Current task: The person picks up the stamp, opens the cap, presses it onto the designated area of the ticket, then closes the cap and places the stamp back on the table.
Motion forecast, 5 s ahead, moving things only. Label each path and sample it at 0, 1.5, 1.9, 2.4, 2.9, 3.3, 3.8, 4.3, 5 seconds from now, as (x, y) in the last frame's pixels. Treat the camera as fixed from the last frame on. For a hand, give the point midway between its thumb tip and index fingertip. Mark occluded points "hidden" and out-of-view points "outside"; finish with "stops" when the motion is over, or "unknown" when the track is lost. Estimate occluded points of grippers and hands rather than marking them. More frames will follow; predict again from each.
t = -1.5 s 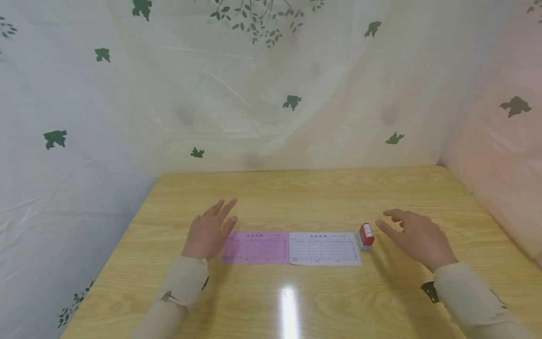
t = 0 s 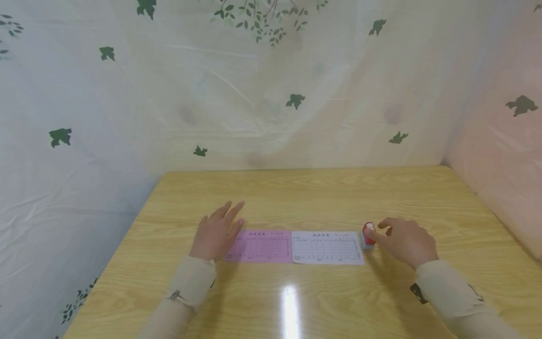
red and white stamp with grey base: (368, 235) (368, 233) (369, 233) (370, 233) (371, 234) (372, 233) (370, 229) (367, 226) (359, 226)
right hand: (374, 230) (369, 237) (370, 237) (372, 234) (374, 234) (375, 232) (374, 228) (371, 224) (363, 225)

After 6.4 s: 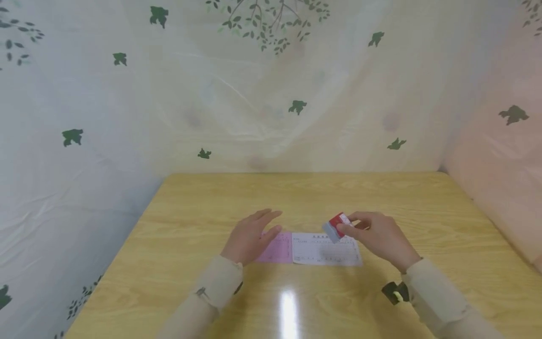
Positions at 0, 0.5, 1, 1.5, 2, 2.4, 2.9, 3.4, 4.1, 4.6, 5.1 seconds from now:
red and white stamp with grey base: (337, 227) (332, 227) (328, 226) (325, 225) (320, 226) (318, 227) (316, 227) (312, 230) (310, 233) (315, 232) (325, 230)
right hand: (340, 226) (336, 227) (331, 225) (329, 224) (324, 225) (323, 225) (321, 226) (317, 229) (315, 233) (318, 232) (329, 231)

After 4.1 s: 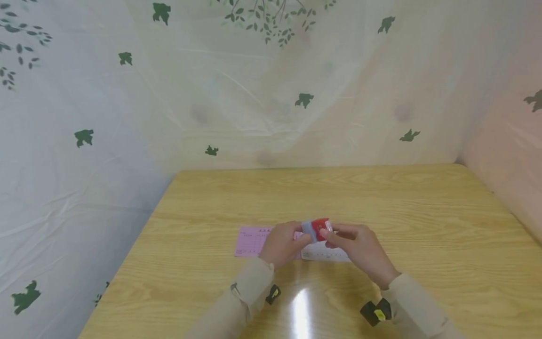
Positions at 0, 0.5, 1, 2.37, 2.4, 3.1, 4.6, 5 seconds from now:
red and white stamp with grey base: (318, 230) (323, 228) (334, 227) (333, 225) (333, 225) (335, 223) stops
small grey stamp cap: hidden (307, 227) (305, 227) (303, 226) (303, 226) (287, 222) (239, 223) (233, 227)
left hand: (312, 235) (307, 234) (307, 229) (306, 229) (305, 229) (291, 226) (242, 228) (235, 236)
right hand: (323, 230) (326, 228) (338, 227) (338, 224) (338, 224) (341, 222) stops

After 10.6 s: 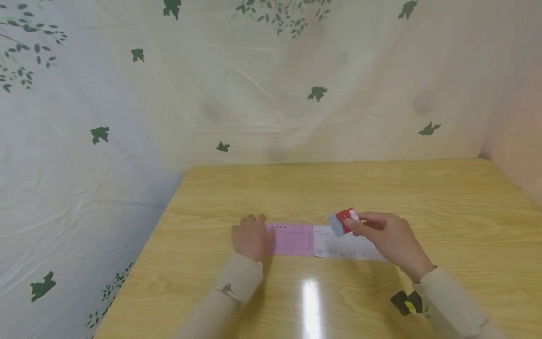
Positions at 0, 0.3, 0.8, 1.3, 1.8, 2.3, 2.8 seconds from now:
red and white stamp with grey base: (343, 221) (339, 222) (331, 222) (326, 224) (324, 224) (318, 224) (312, 224)
left hand: (269, 224) (274, 226) (278, 231) (281, 234) (283, 237) stops
right hand: (351, 220) (345, 220) (335, 221) (331, 223) (326, 223) (321, 222) (314, 223)

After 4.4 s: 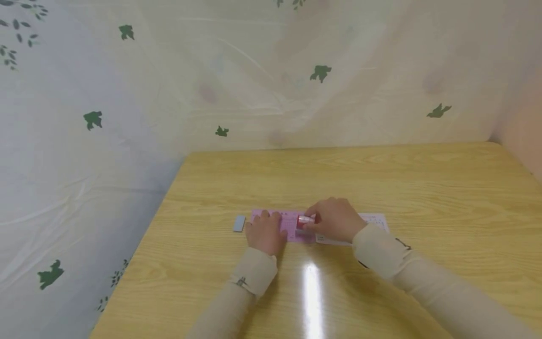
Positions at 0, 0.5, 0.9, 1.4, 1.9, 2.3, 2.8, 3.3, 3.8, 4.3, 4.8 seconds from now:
red and white stamp with grey base: (306, 224) (305, 228) (304, 229) (304, 228) (304, 229) (303, 229) (303, 229) (303, 228) (303, 228) (308, 225) (320, 225)
left hand: (284, 226) (283, 226) (283, 226) (284, 226) (284, 226) (283, 226) (283, 225) (284, 225) (283, 224) (288, 222) (298, 222)
right hand: (303, 224) (302, 229) (302, 232) (302, 232) (303, 231) (301, 232) (302, 231) (302, 231) (303, 231) (306, 226) (319, 226)

